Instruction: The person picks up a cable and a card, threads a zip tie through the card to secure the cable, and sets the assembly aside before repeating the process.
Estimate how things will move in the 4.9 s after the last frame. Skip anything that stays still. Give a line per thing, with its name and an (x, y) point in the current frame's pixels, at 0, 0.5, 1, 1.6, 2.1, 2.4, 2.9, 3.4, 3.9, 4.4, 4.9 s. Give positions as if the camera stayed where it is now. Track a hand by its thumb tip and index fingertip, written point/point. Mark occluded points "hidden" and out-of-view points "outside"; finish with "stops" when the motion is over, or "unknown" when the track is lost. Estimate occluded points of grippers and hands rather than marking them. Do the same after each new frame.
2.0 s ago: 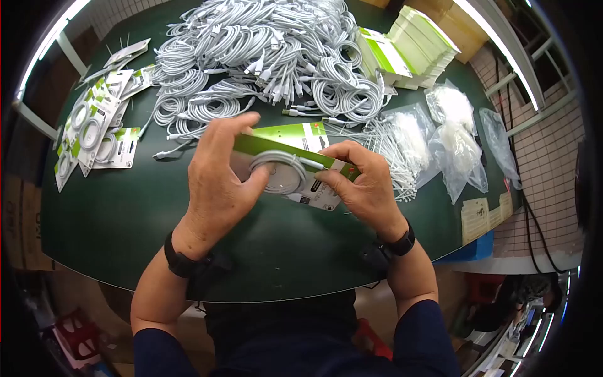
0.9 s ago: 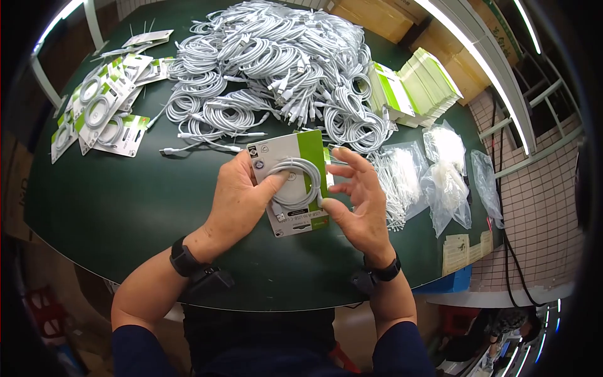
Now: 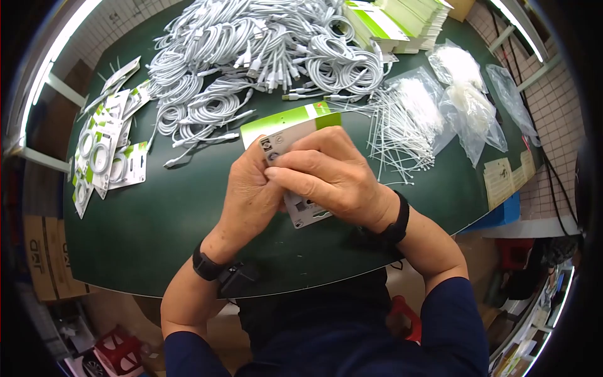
green and white packaging card: (301, 174) (260, 126) (246, 119) (229, 130) (266, 138) (275, 140) (294, 152) (284, 147) (277, 143) (279, 144) (282, 149)
coiled white USB cable: (284, 157) (262, 135) (254, 125) (244, 126) hidden hidden hidden hidden hidden hidden hidden
white zip tie: hidden hidden hidden hidden (376, 119) (372, 120) (365, 136) (367, 132) (342, 135) (352, 150) (364, 169)
left hand: (299, 166)/(294, 149) (241, 133)/(236, 112) (241, 130)/(236, 111) (222, 139)/(225, 121) (270, 149)/(258, 130) (278, 155)/(269, 136) (299, 172)/(298, 154) (295, 169)/(292, 150) (293, 172)/(285, 154) (294, 171)/(290, 152) (301, 173)/(283, 166)
right hand: (297, 181)/(279, 173) (374, 102)/(372, 90) (359, 110)/(362, 107) (364, 111)/(364, 111) (368, 98)/(366, 87) (368, 103)/(366, 88) (372, 96)/(369, 98) (350, 106)/(338, 102) (337, 127)/(330, 120) (338, 126)/(339, 127) (325, 160)/(329, 152)

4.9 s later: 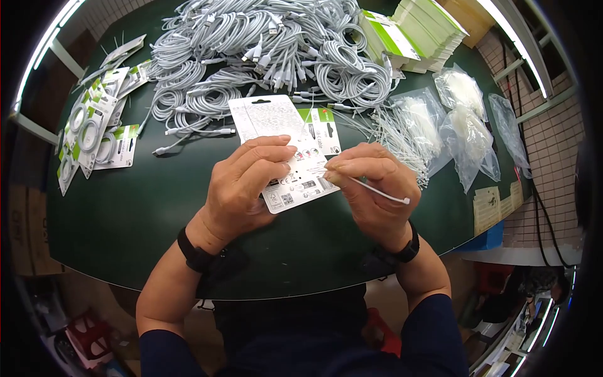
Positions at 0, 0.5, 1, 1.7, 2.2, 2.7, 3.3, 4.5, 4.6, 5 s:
green and white packaging card: (283, 154) (280, 156) (297, 198) (294, 181) (300, 190) (299, 179) (296, 168) (303, 180) stops
coiled white USB cable: hidden hidden hidden (300, 190) (299, 193) (303, 183) (307, 173) (306, 182) stops
white zip tie: (367, 187) (346, 195) (354, 196) (378, 188) (343, 182) (309, 177) (312, 184) (305, 188) (317, 190) (311, 188)
left hand: (299, 181)/(283, 172) (297, 183)/(284, 172) (305, 216)/(306, 210) (268, 151)/(284, 140) (281, 156)/(294, 144) (297, 171)/(298, 147) (286, 161)/(288, 137) (292, 167)/(296, 142) (295, 168)/(300, 145) (295, 170)/(300, 146)
right hand: (328, 172)/(335, 165) (315, 183)/(319, 176) (324, 209)/(321, 202) (347, 165)/(355, 148) (313, 185)/(300, 182) (315, 182)/(319, 182) (311, 216)/(334, 219) (306, 208)/(319, 195) (315, 196)/(331, 184) (315, 182)/(316, 172)

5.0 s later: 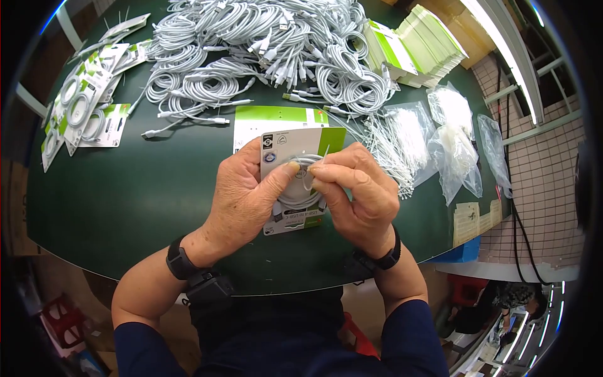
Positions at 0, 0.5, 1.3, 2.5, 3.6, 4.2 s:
green and white packaging card: (300, 179) (302, 180) (302, 178) (309, 183) (324, 197) (321, 200)
coiled white USB cable: (301, 182) (302, 185) (304, 183) (307, 193) (327, 207) (323, 210)
white zip tie: (308, 185) (312, 188) (317, 187) (314, 183) (321, 199) (308, 192)
left hand: (293, 166)/(300, 143) (296, 173)/(301, 145) (298, 174)/(301, 148) (304, 183)/(306, 162) (312, 197)/(313, 165) (312, 196)/(310, 163)
right hand: (312, 180)/(316, 170) (313, 184)/(307, 176) (320, 177)/(325, 173) (324, 186)/(315, 186) (335, 172)/(327, 170) (315, 148)/(328, 147)

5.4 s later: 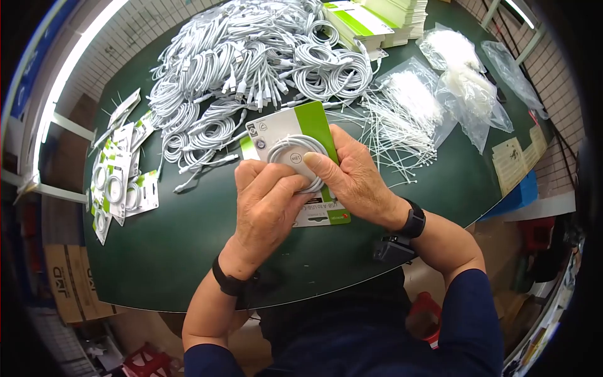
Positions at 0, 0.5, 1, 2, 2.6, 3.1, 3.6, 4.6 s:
green and white packaging card: (300, 165) (302, 164) (296, 167) (122, 139) (117, 184) stops
coiled white USB cable: (298, 164) (300, 160) (294, 157) (114, 137) (116, 188) stops
coiled white USB cable: hidden hidden (212, 127) (212, 127) (212, 127) (201, 130) (280, 147) (286, 168)
left hand: (301, 191)/(303, 182) (310, 191)/(308, 182) (294, 188)/(285, 172) (125, 167)/(132, 159) (217, 155)/(214, 136) (204, 139)/(201, 129) (287, 175)/(297, 158) (238, 159)/(265, 141)
right hand: (305, 157)/(299, 136) (307, 153)/(304, 138) (303, 151)/(300, 138) (312, 147)/(299, 133) (302, 176)/(292, 171) (299, 187)/(294, 183) (315, 155)/(288, 161) (300, 161)/(279, 160)

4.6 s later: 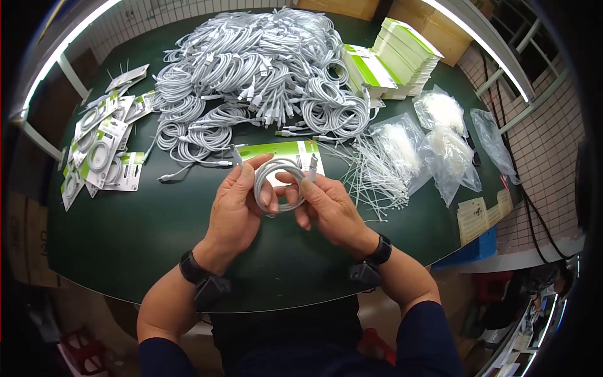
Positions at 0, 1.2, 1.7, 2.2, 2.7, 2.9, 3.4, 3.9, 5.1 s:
green and white packaging card: (279, 160) (279, 160) (279, 160) (279, 160) (279, 160) (279, 160) (279, 160) (279, 160) (278, 258)
coiled white USB cable: (280, 185) (279, 206) (279, 216) (288, 177) (283, 179) (283, 181) (288, 199) (298, 186) (338, 129)
left hand: (244, 165)/(271, 156) (276, 198)/(291, 174) (277, 206)/(288, 191) (292, 207)/(275, 150) (298, 212)/(312, 186) (294, 209)/(303, 199) (290, 227)/(310, 222) (294, 214)/(313, 212) (275, 286)/(277, 238)
right hand: (301, 181)/(278, 177) (291, 198)/(288, 214) (286, 212)/(290, 229) (306, 171)/(295, 188) (305, 178)/(296, 155) (306, 191)/(295, 159) (312, 223)/(307, 211) (326, 218)/(324, 202) (355, 151)/(360, 140)

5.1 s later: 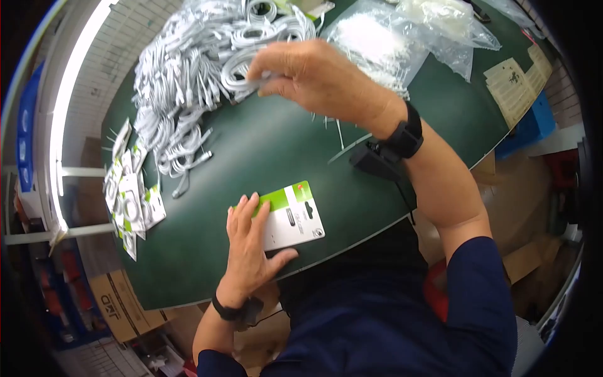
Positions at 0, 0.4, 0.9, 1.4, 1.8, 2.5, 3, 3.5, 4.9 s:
green and white packaging card: (285, 218) (293, 243) (259, 204) (262, 150) (231, 191) (233, 145) (228, 158) (229, 162) (233, 153)
coiled white USB cable: (253, 70) (230, 108) (217, 127) (233, 109) (217, 152) (230, 129) (229, 151) (228, 155) (233, 151)
left hand: (289, 248)/(265, 202) (286, 275)/(265, 239) (232, 229)/(231, 216) (244, 164)/(236, 156) (231, 205)/(248, 190) (242, 159)/(249, 141) (228, 156)/(239, 146) (219, 154)/(233, 149) (230, 154)/(235, 149)
right hand: (262, 84)/(255, 71) (247, 127)/(238, 114) (242, 149)/(228, 138) (252, 130)/(236, 118) (243, 169)/(223, 164) (254, 152)/(243, 144) (251, 173)/(240, 167) (252, 174)/(235, 168) (256, 171)/(239, 169)

